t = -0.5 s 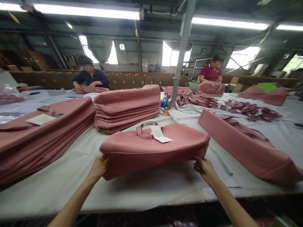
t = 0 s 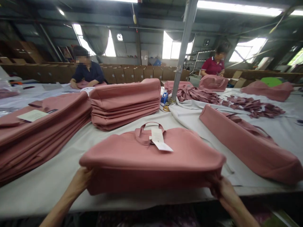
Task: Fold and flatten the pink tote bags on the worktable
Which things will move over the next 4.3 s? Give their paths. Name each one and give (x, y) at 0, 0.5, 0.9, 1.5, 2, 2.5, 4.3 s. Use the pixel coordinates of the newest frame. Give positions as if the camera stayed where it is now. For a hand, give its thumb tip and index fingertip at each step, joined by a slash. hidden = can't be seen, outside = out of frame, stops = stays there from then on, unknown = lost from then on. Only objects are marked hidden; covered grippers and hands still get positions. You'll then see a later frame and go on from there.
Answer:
pink tote bag with tags: (152, 156) (155, 158) (151, 154) (157, 152) (145, 158) (145, 155) (156, 153)
left hand: (102, 158)/(98, 165) (104, 163)/(103, 166) (108, 166)/(106, 172) (143, 167)/(142, 171) (161, 178)/(163, 168) (146, 173)/(158, 165) (111, 167)/(121, 158)
right hand: (206, 173)/(212, 181) (208, 189)/(216, 179) (170, 151)/(171, 148) (182, 161)/(172, 155) (204, 165)/(208, 146) (209, 175)/(208, 179) (202, 160)/(192, 155)

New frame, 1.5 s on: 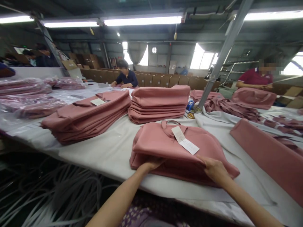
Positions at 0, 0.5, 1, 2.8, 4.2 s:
pink tote bag with tags: (180, 150) (170, 151) (170, 148) (180, 150) (180, 153)
left hand: (167, 160)/(165, 163) (185, 171)/(187, 163) (169, 165)/(180, 162) (145, 148)/(152, 144) (158, 172)/(165, 162)
right hand: (206, 166)/(195, 157) (232, 177)/(239, 159) (237, 189)/(236, 193) (229, 172)/(217, 165) (183, 181)/(176, 164)

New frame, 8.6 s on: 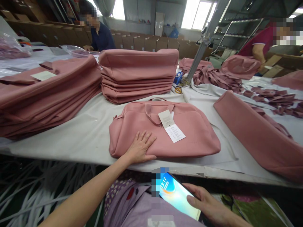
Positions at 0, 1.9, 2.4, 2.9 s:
right hand: (190, 197)/(175, 184) (215, 143)/(209, 144) (220, 136)/(208, 137) (207, 126)/(205, 135)

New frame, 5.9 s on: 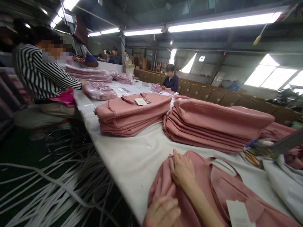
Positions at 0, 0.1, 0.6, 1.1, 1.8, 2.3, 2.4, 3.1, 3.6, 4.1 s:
pink tote bag with tags: (218, 199) (216, 195) (202, 180) (202, 180) (206, 188) (206, 187) (206, 187) (198, 186) (195, 183) (196, 183)
left hand: (173, 215)/(179, 210) (159, 186)/(163, 180) (162, 186)/(164, 188) (152, 188)/(152, 198) (168, 185)/(164, 183) (152, 176)/(150, 187) (154, 175)/(152, 185) (151, 192)/(153, 177) (153, 196)/(151, 198) (151, 182)/(150, 191)
right hand: (172, 158)/(172, 154) (172, 156)/(175, 160) (169, 158)/(175, 162) (176, 156)/(182, 168) (177, 156)/(182, 168) (183, 155)/(180, 162) (187, 156)/(182, 153) (156, 214)/(153, 185) (173, 201)/(161, 178) (156, 210)/(152, 184)

